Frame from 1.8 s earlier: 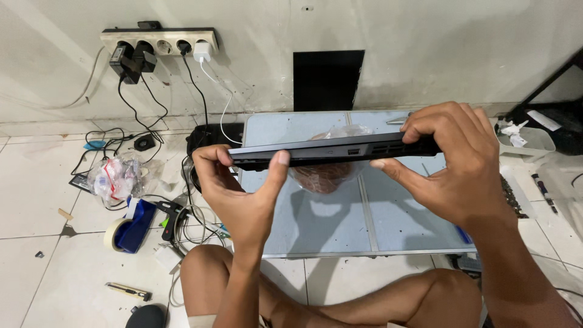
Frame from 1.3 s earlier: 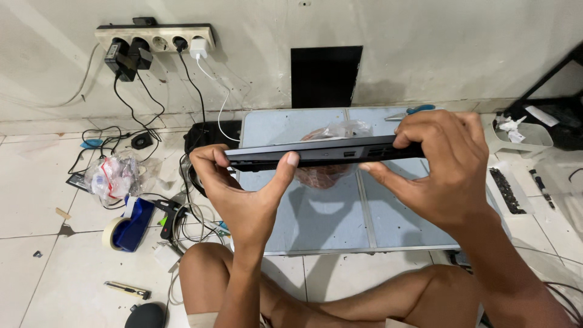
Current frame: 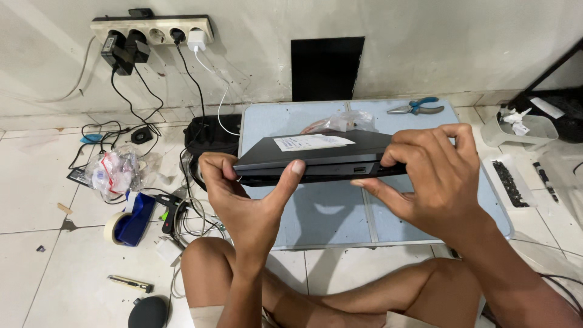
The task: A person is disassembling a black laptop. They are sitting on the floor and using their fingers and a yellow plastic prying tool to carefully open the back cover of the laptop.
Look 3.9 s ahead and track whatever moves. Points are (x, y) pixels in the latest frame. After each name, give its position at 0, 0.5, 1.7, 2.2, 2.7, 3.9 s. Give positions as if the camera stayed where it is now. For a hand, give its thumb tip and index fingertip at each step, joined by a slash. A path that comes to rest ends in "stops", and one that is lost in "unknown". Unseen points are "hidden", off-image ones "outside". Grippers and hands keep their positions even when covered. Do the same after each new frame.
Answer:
black laptop: (339, 159) (340, 159) (342, 160) (358, 150) (338, 133) (344, 133)
left hand: (296, 165)/(235, 184) (296, 167)/(236, 187) (312, 181)/(258, 153) (326, 165)/(265, 153) (274, 152)/(226, 154) (255, 160)/(229, 144)
right hand: (352, 184)/(392, 162) (354, 186)/(389, 165) (352, 191)/(409, 158) (437, 178)/(498, 121) (411, 124)/(387, 105) (286, 152)/(313, 121)

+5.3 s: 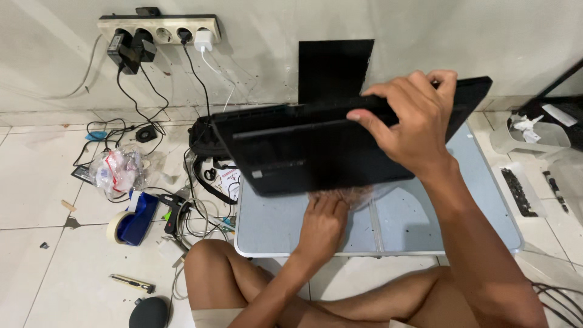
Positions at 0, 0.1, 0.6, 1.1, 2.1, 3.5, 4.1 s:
black laptop: (342, 141) (342, 154) (360, 181) (363, 181) (353, 184) (336, 183) (337, 179)
clear plastic bag of rubber bands: (346, 194) (346, 205) (342, 212) stops
left hand: (344, 215)/(345, 213) (344, 226)/(345, 225) (320, 200)/(295, 197) (266, 202)/(219, 204) (276, 198)/(218, 197) (267, 183)/(214, 183) (265, 174)/(210, 176)
right hand: (344, 113)/(363, 98) (346, 134)/(368, 117) (360, 188)/(404, 167) (370, 192)/(416, 177) (300, 192)/(328, 180) (229, 177)/(231, 183) (225, 174)/(218, 184)

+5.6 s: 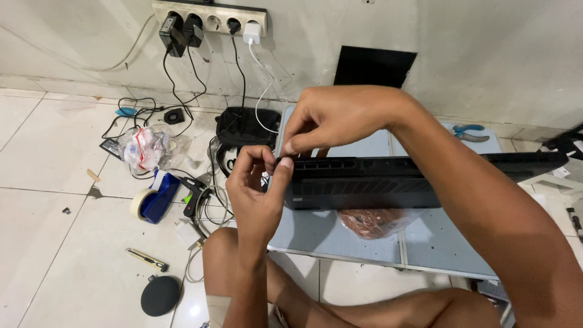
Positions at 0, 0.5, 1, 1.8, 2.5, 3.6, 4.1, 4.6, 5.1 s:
black laptop: (401, 182) (403, 183) (404, 183) (394, 177) (396, 178) (396, 179) (397, 180) (403, 172) (414, 168)
left hand: (288, 164)/(276, 170) (287, 164)/(277, 170) (288, 159)/(277, 168) (266, 173)/(275, 170) (312, 184)/(276, 174) (322, 182)/(276, 182) (325, 167)/(275, 170) (318, 155)/(278, 165) (328, 138)/(282, 149)
right hand: (296, 153)/(285, 168) (315, 164)/(300, 167) (310, 162)/(324, 174) (315, 153)/(326, 169) (315, 155)/(327, 168) (311, 156)/(333, 166) (317, 155)/(321, 169) unknown

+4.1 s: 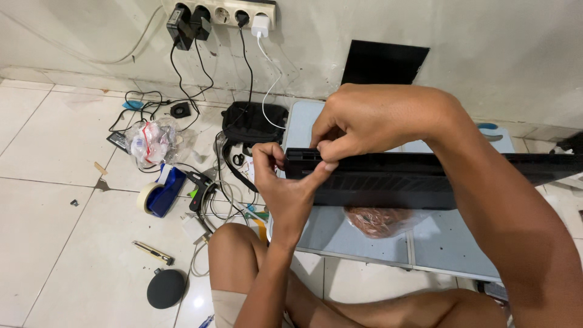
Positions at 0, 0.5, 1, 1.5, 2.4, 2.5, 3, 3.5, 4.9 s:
black laptop: (410, 180) (416, 172) (426, 168) (467, 140) (395, 176) (401, 178) (433, 182) (419, 189) (415, 177)
left hand: (335, 166)/(283, 167) (328, 153)/(286, 162) (339, 137)/(292, 147) outside outside/(551, 210) outside/(551, 213) outside/(544, 213) outside/(534, 233) (399, 199)/(348, 173)

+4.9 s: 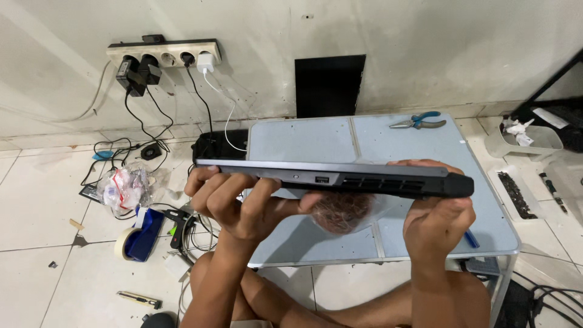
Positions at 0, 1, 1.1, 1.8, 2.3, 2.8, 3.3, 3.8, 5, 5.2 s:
black laptop: (335, 180) (332, 184) (332, 184) (335, 166) (337, 138) (331, 145) (331, 166) (331, 173) stops
left hand: (322, 203)/(271, 189) (338, 210)/(275, 191) (338, 211)/(274, 191) (243, 151)/(224, 152) (260, 104)/(242, 86) (311, 144)/(264, 125) (337, 187)/(289, 169) (337, 190)/(292, 177) (293, 194)/(224, 188) (254, 197)/(214, 190)
right hand: (466, 206)/(421, 171) (461, 214)/(417, 177) (461, 215)/(417, 177) (466, 184)/(436, 200) (458, 108)/(455, 90) (356, 142)/(377, 119) (349, 180)/(378, 154) (356, 190)/(376, 166) (352, 197)/(377, 172) (350, 193)/(377, 171)

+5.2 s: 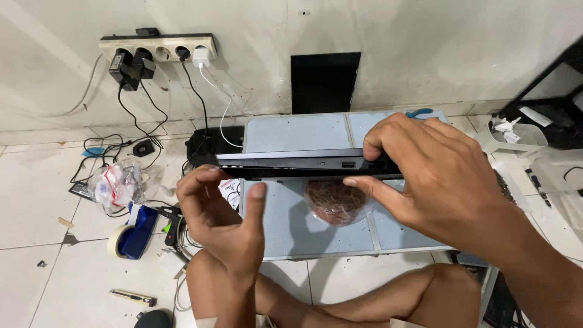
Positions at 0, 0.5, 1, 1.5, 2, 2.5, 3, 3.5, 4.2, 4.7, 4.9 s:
black laptop: (332, 165) (334, 167) (337, 175) (336, 177) (336, 180) (342, 175) (350, 179) (349, 181) (350, 154) (352, 151) (347, 150)
left hand: (256, 187)/(215, 180) (242, 170)/(219, 181) (246, 174)/(222, 193) (245, 175)/(218, 192) (323, 195)/(318, 177) (331, 198)/(299, 187) (346, 212)/(311, 182) (341, 204)/(320, 175) (337, 167)/(321, 147) (338, 166)/(324, 142) (330, 144)/(337, 123)
right hand: (349, 182)/(376, 160) (345, 183)/(375, 165) (348, 190)/(379, 172) (350, 198)/(377, 176) (348, 202)/(377, 179) (351, 188)/(381, 173) (358, 185)/(388, 176) (351, 186)/(387, 179) (351, 165)/(385, 148) (354, 160)/(385, 144) (341, 162)/(384, 139)

